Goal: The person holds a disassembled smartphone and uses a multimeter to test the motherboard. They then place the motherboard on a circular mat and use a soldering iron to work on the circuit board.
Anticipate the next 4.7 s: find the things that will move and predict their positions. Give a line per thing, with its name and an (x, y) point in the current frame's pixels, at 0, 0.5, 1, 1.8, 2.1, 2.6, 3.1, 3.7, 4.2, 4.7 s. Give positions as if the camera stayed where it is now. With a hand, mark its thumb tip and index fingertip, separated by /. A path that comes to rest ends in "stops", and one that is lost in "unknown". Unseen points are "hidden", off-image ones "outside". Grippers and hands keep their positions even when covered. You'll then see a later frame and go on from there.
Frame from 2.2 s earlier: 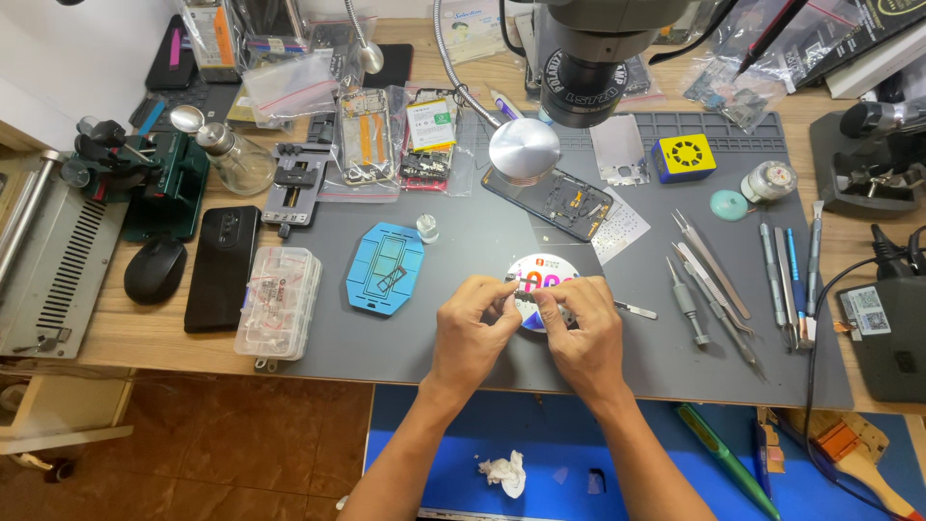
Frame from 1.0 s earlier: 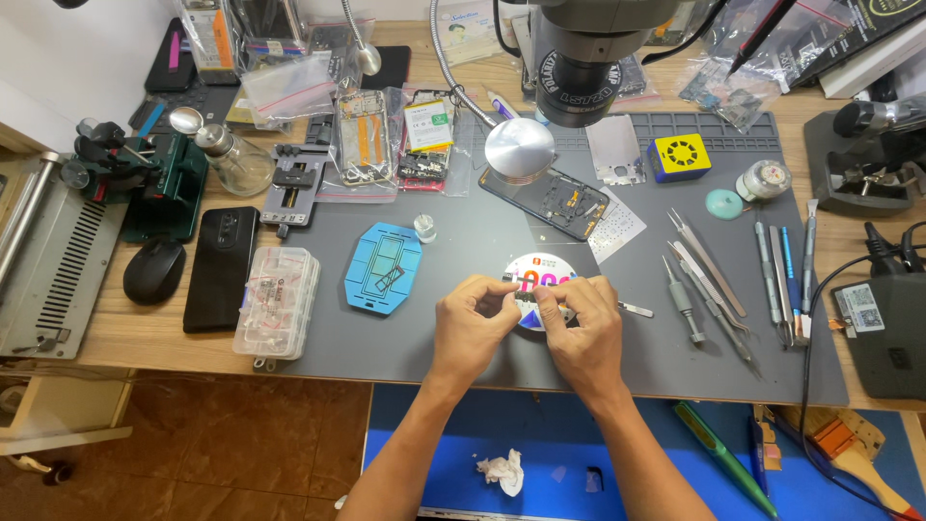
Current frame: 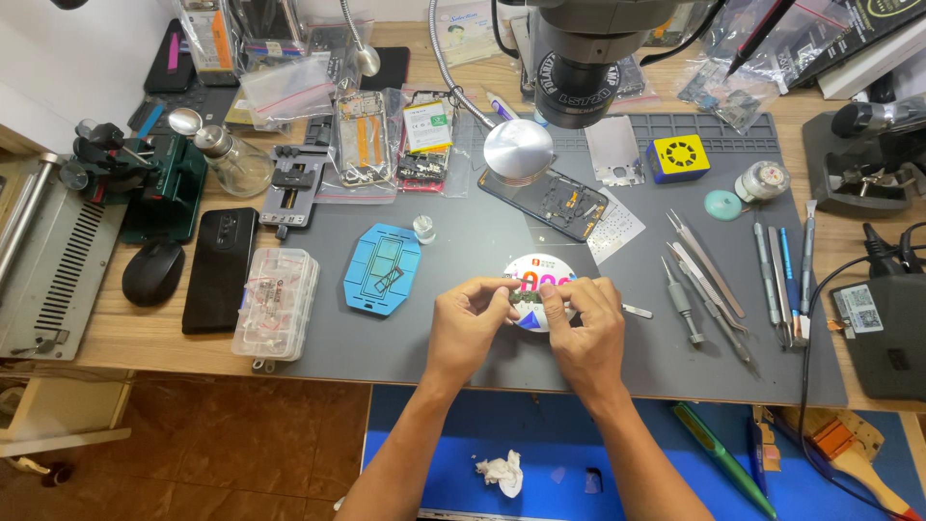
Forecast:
small green circuit board: (527, 295) (528, 290) (526, 296) (526, 297) (525, 298) (550, 293) (544, 314) (524, 315) (528, 308) (533, 307)
left hand: (507, 293)/(521, 284) (506, 288)/(510, 265) (515, 298)/(520, 282) (514, 302)/(519, 286) (512, 300)/(517, 287) (492, 275)/(507, 265) (512, 330)/(512, 277) (535, 350)/(523, 299) (537, 337)/(523, 286) (540, 337)/(527, 288)
right hand: (544, 284)/(544, 309) (554, 282)/(555, 312) (541, 287)/(546, 312) (542, 287)/(544, 311) (539, 288)/(544, 312) (563, 292)/(557, 296) (552, 333)/(558, 329) (599, 309)/(598, 292) (586, 325)/(596, 293) (601, 325)/(603, 310)

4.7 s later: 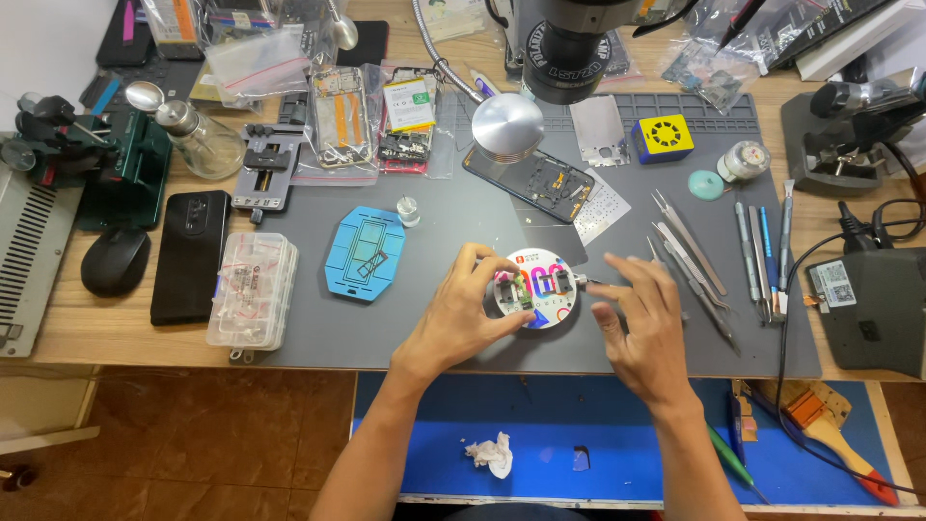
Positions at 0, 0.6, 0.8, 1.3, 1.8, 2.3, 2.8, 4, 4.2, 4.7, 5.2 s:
right hand: (590, 307)/(590, 293) (596, 310)/(609, 341) (571, 312)/(583, 263) (591, 313)/(607, 343) (584, 312)/(591, 273) (590, 308)/(600, 331) (588, 304)/(590, 279) (584, 285)/(578, 273) (578, 289)/(579, 267) (582, 285)/(579, 276) (583, 287)/(582, 278)

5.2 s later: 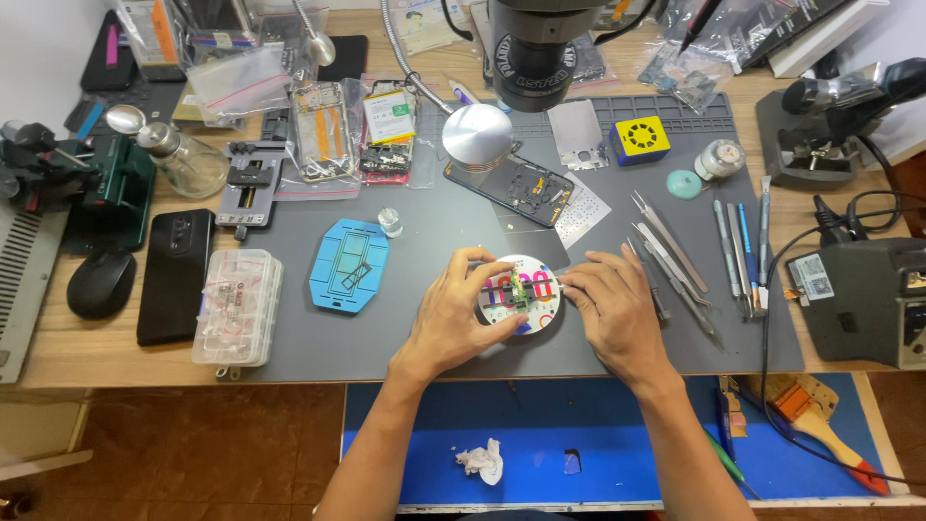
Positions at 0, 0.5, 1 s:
left hand: (521, 323)/(511, 268) (528, 344)/(513, 254) (473, 287)/(478, 271)
right hand: (564, 290)/(563, 280) (564, 292)/(569, 277) (685, 205)/(698, 202)

